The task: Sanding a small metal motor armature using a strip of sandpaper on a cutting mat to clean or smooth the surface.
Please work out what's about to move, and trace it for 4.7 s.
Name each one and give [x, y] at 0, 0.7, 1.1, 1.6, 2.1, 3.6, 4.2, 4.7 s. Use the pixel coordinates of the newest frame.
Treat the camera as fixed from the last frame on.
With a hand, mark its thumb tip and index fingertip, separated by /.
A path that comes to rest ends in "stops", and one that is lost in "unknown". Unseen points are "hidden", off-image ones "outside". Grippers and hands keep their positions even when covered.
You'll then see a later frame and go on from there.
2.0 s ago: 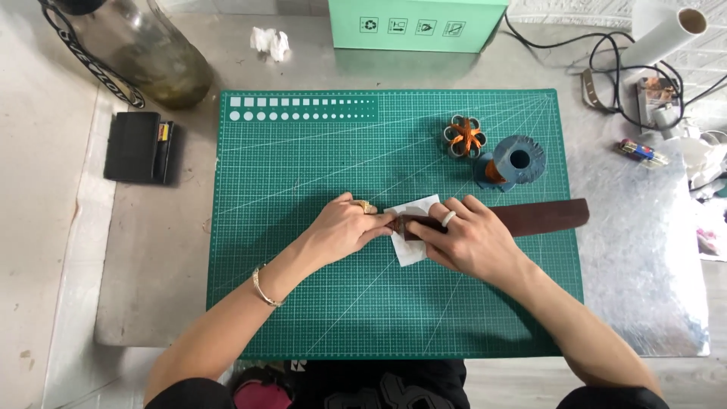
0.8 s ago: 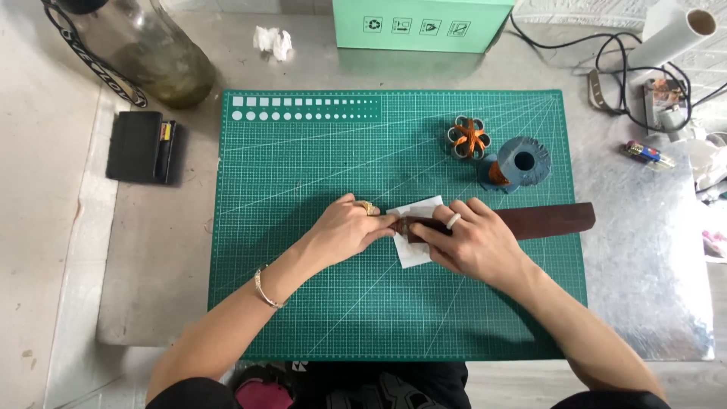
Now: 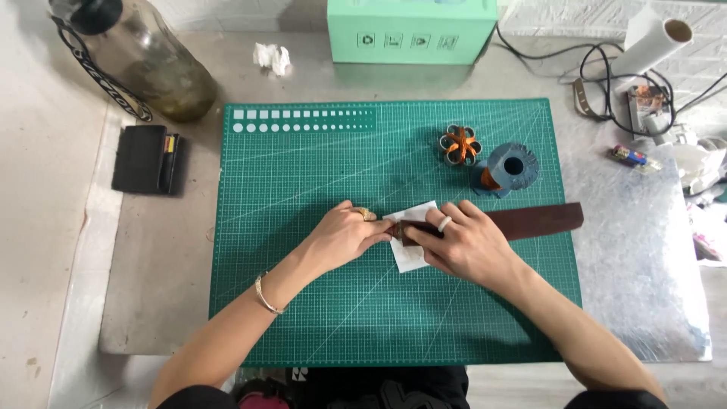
brown sandpaper strip: [496, 224] [497, 223] [493, 219] [496, 214] [516, 206] [519, 250] [491, 230] [507, 247]
metal motor armature: [401, 229] [401, 227] [400, 229] [415, 230] [417, 229] [408, 217] stops
right hand: [421, 240]/[413, 232] [419, 239]/[413, 232] [419, 236]/[409, 229] [455, 220]/[442, 204] [526, 204]/[493, 193] [447, 258]/[442, 250] [425, 247]/[419, 240] [442, 257]/[432, 249]

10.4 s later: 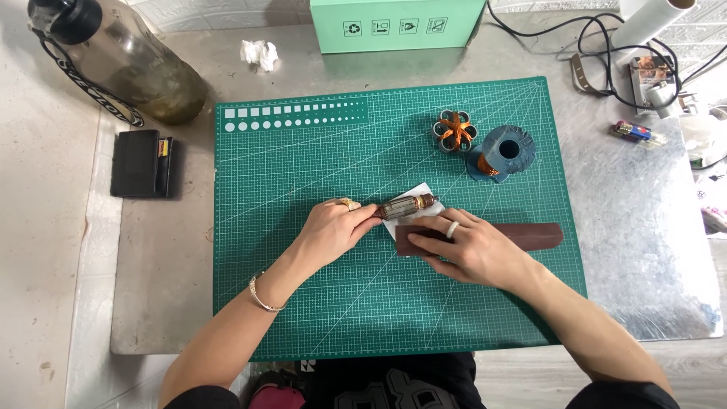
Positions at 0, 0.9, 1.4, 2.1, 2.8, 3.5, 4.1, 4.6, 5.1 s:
brown sandpaper strip: [493, 235] [493, 238] [491, 237] [502, 236] [495, 233] [497, 234] [497, 235] [486, 238] [509, 238]
right hand: [425, 254]/[414, 244] [425, 261]/[415, 249] [421, 251]/[414, 238] [433, 251]/[424, 239] [426, 249]/[419, 235] [426, 248]/[421, 234] [427, 249]/[420, 235] [418, 256]/[410, 242] [450, 243]/[438, 233]

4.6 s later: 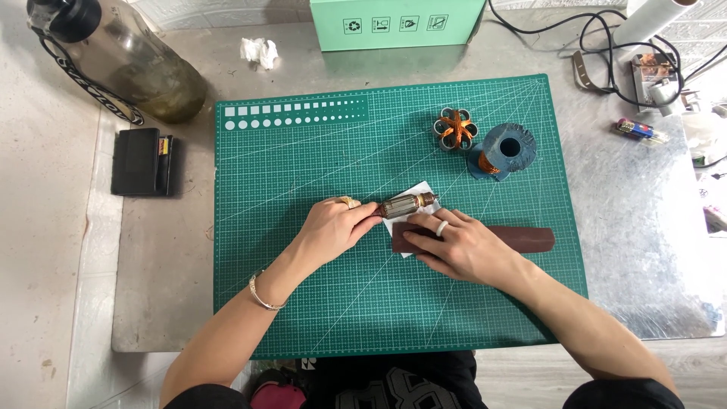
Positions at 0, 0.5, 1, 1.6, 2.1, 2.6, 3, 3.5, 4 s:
brown sandpaper strip: [486, 236] [509, 236] [489, 226] [486, 219] [484, 211] [489, 212] [487, 213] [476, 213] [480, 209]
right hand: [418, 255]/[410, 241] [450, 242]/[438, 232] [435, 232]/[424, 212] [433, 227]/[419, 208] [416, 225]/[402, 210] [422, 227]/[411, 212] [425, 228]/[413, 210] [417, 223]/[405, 209] [419, 224]/[405, 211]

